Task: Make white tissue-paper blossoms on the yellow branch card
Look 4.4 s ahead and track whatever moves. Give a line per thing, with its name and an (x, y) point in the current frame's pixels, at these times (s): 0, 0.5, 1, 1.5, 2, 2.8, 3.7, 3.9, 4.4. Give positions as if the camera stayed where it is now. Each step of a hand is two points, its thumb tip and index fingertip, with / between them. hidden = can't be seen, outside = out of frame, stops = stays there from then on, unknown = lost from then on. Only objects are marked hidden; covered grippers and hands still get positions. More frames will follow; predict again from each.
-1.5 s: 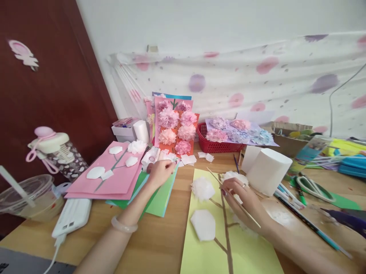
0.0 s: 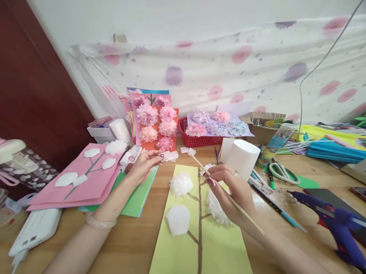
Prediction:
thin wooden skewer: (226, 194) (223, 190) (220, 188) (215, 191) (213, 189) (216, 191) stops
small white tissue square: (160, 156) (174, 178) (179, 179) (180, 184) (181, 186) (178, 184) (181, 190) (179, 193) (179, 188)
left hand: (164, 158)/(163, 154) (173, 176)/(177, 175) (175, 182)/(177, 174) (180, 187)/(181, 179) (182, 189)/(182, 180) (179, 187)/(181, 178) (185, 191)/(184, 184) (186, 195)/(188, 187) (181, 190)/(180, 180)
right hand: (211, 183)/(207, 186) (217, 175)/(212, 190) (216, 174)/(214, 187) (211, 177)/(209, 191) (212, 176)/(210, 190) (213, 176)/(209, 193) stops

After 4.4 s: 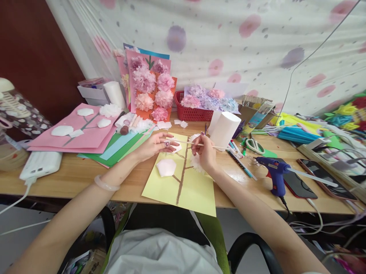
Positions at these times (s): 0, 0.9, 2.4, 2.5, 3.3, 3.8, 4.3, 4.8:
thin wooden skewer: (201, 145) (194, 145) (195, 147) (194, 147) (178, 128) (192, 136) (203, 140) (203, 142)
left hand: (173, 143)/(172, 138) (171, 147)/(173, 147) (171, 142)/(172, 143) (168, 141)/(170, 138) (153, 152)/(164, 137) (153, 146)/(161, 135) (137, 124)/(138, 122) (141, 129)/(139, 128)
right hand: (200, 133)/(195, 147) (190, 133)/(186, 146) (191, 135)/(187, 149) (191, 135)/(186, 149) (169, 127)/(173, 138) (196, 124)/(194, 139) (197, 129)/(197, 145) (198, 131)/(197, 146)

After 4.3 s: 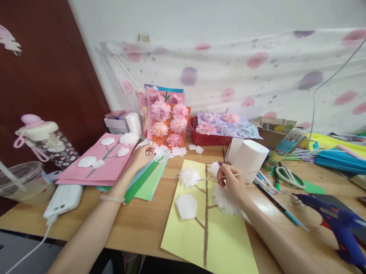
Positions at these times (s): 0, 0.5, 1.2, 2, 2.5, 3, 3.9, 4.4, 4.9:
thin wooden skewer: (228, 176) (228, 178) (229, 175) (222, 178) (213, 182) (214, 182) (209, 185) stops
small white tissue square: hidden hidden (166, 153) (187, 171) (192, 175) (193, 178) (191, 176) (190, 175) (192, 179)
left hand: (154, 153)/(154, 150) (156, 157)/(155, 156) (167, 155)/(167, 152) (188, 174)/(184, 171) (193, 179)/(190, 169) (195, 182)/(191, 174) (193, 176)/(190, 176) (191, 173)/(189, 174) (192, 180)/(191, 177)
right hand: (219, 162)/(220, 181) (220, 164)/(220, 182) (226, 163)/(220, 176) (221, 164)/(214, 176) (196, 180)/(204, 178) (199, 179)/(205, 179) (196, 185)/(199, 182) (198, 185)/(198, 182) (196, 181)/(201, 181)

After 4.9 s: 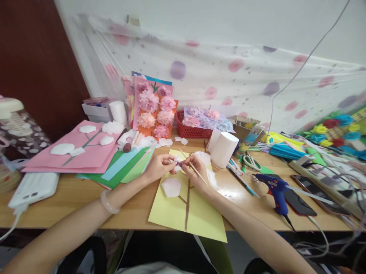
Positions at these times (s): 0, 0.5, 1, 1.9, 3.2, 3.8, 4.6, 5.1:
thin wooden skewer: (193, 167) (194, 167) (194, 166) (198, 165) (193, 168) (190, 167) (201, 165) (202, 165)
left hand: (178, 164)/(177, 162) (174, 165)/(178, 162) (178, 163)/(180, 161) (173, 164)/(174, 165) (171, 166)/(172, 157) (169, 175)/(172, 155) (157, 148)/(158, 143) (133, 148)/(131, 149)
right hand: (181, 164)/(186, 164) (181, 164)/(186, 165) (186, 163)/(186, 163) (193, 153)/(190, 171) (190, 156)/(186, 171) (183, 156)/(185, 170) (199, 152)/(193, 168) (200, 153)/(195, 166)

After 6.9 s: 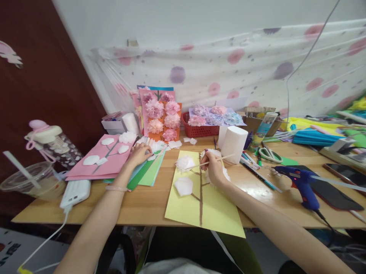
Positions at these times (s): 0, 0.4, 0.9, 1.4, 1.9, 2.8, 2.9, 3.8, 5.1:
thin wooden skewer: (209, 162) (209, 160) (205, 162) (206, 161) (203, 164) (202, 157) (203, 159) (204, 159) (211, 158)
small white tissue square: hidden (150, 150) (173, 163) (186, 163) (186, 165) hidden hidden hidden hidden
left hand: (152, 155)/(151, 154) (153, 150)/(149, 150) (172, 162)/(169, 157) (183, 165)/(183, 164) (186, 165)/(184, 163) (181, 177)/(181, 154) (181, 177)/(181, 153) (180, 177)/(182, 155) (165, 148)/(162, 140)
right hand: (205, 151)/(202, 164) (206, 150)/(202, 162) (205, 148)/(201, 164) (209, 148)/(203, 162) (200, 152)/(197, 166) (194, 149)/(194, 162) (196, 149)/(195, 162) (200, 147)/(198, 161) (206, 147)/(203, 160)

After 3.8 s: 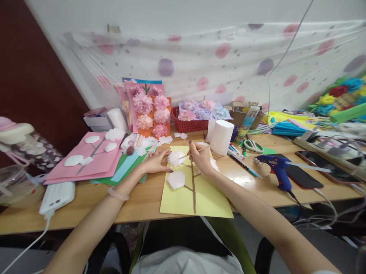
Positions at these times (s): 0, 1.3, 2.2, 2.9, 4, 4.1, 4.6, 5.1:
thin wooden skewer: (194, 152) (201, 151) (199, 155) (190, 161) (191, 155) stops
small white tissue square: hidden (156, 145) (175, 155) (174, 160) hidden hidden hidden hidden
left hand: (172, 171)/(173, 150) (156, 143)/(153, 136) (173, 160)/(176, 150) (171, 172)/(171, 146) (172, 173)/(171, 148) stops
right hand: (190, 141)/(189, 155) (196, 141)/(193, 153) (199, 141)/(194, 157) (183, 151)/(184, 164) (190, 142)/(189, 157) stops

